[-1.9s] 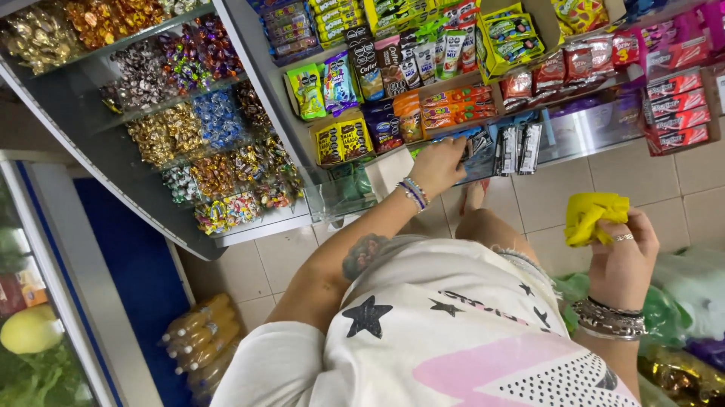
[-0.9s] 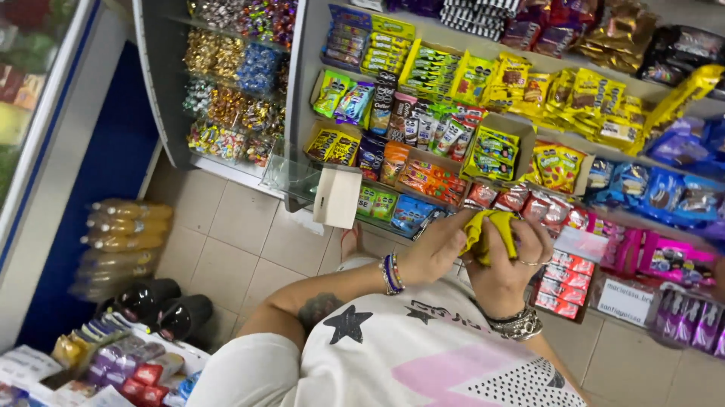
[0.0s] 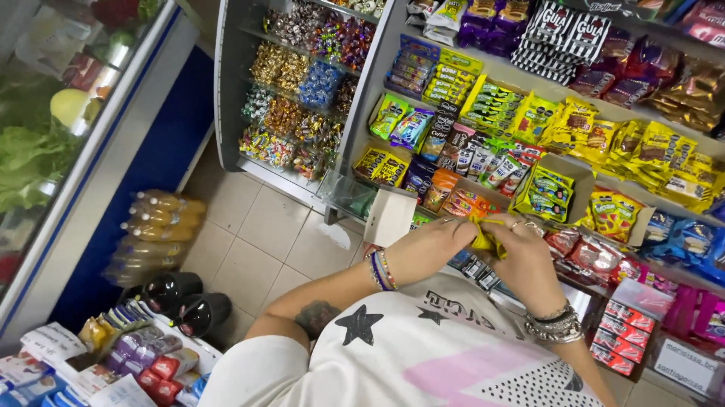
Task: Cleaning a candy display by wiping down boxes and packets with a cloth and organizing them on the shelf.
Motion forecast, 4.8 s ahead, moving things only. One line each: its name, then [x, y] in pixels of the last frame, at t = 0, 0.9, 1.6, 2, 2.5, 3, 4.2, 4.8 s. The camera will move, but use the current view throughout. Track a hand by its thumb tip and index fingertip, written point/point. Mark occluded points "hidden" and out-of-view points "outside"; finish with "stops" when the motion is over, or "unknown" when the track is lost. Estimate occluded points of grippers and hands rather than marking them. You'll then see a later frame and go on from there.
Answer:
yellow cloth: [487, 236] [472, 266] [485, 266] [573, 293] [553, 302] [547, 290] [554, 301] [554, 301]
black gum packet: hidden [441, 233] [444, 257] [375, 216] [389, 226] [384, 236] stops
black gum packet: [487, 277] [487, 277] [487, 277] [487, 277] [487, 277] [487, 277] [496, 272] [546, 289]
black gum packet: hidden hidden hidden hidden hidden hidden [502, 275] [556, 296]
left hand: [464, 236]/[469, 234] [443, 250]/[466, 240] [428, 271]/[462, 243] [375, 212]/[365, 195] [395, 244]/[395, 222] [387, 241]/[391, 225] [488, 278]/[493, 278] [550, 298]/[570, 277]
right hand: [470, 251]/[478, 222] [440, 266]/[452, 261] [474, 256]/[472, 256] [571, 286]/[569, 284] [546, 292]/[548, 292] [536, 285]/[549, 276] [470, 295]/[538, 254] [527, 305]/[592, 288]

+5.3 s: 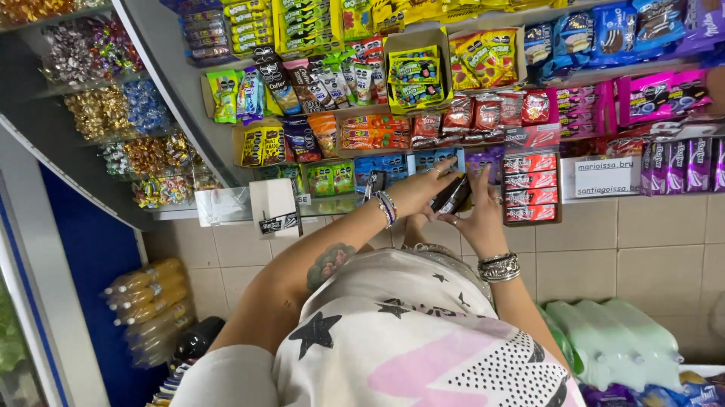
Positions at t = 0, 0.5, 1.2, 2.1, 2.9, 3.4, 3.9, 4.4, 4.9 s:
small white cardboard box: [274, 207] [274, 207] [274, 207] [274, 207] [286, 204] [297, 202] [297, 189] [275, 196] [278, 198]
black gum packet: [447, 193] [450, 196] [439, 176] [264, 210] [280, 210] [287, 220] [280, 208] stops
black gum packet: [457, 198] [457, 202] [454, 223] [314, 215] [287, 222] [280, 205] [278, 194] stops
left hand: [433, 225]/[458, 171] [443, 209]/[462, 159] [448, 210]/[449, 145] [262, 216]/[259, 202] [278, 222]/[276, 211] [281, 244]/[278, 226] [281, 231]/[271, 203] [259, 238]/[259, 230] [375, 215]/[386, 182]
right hand: [438, 219]/[489, 164] [444, 227]/[473, 174] [440, 243]/[469, 194] [328, 216]/[322, 203] [287, 226]/[300, 194] [287, 205]/[285, 196] [291, 218]/[288, 203] [416, 216]/[432, 191] [445, 196]/[450, 181]

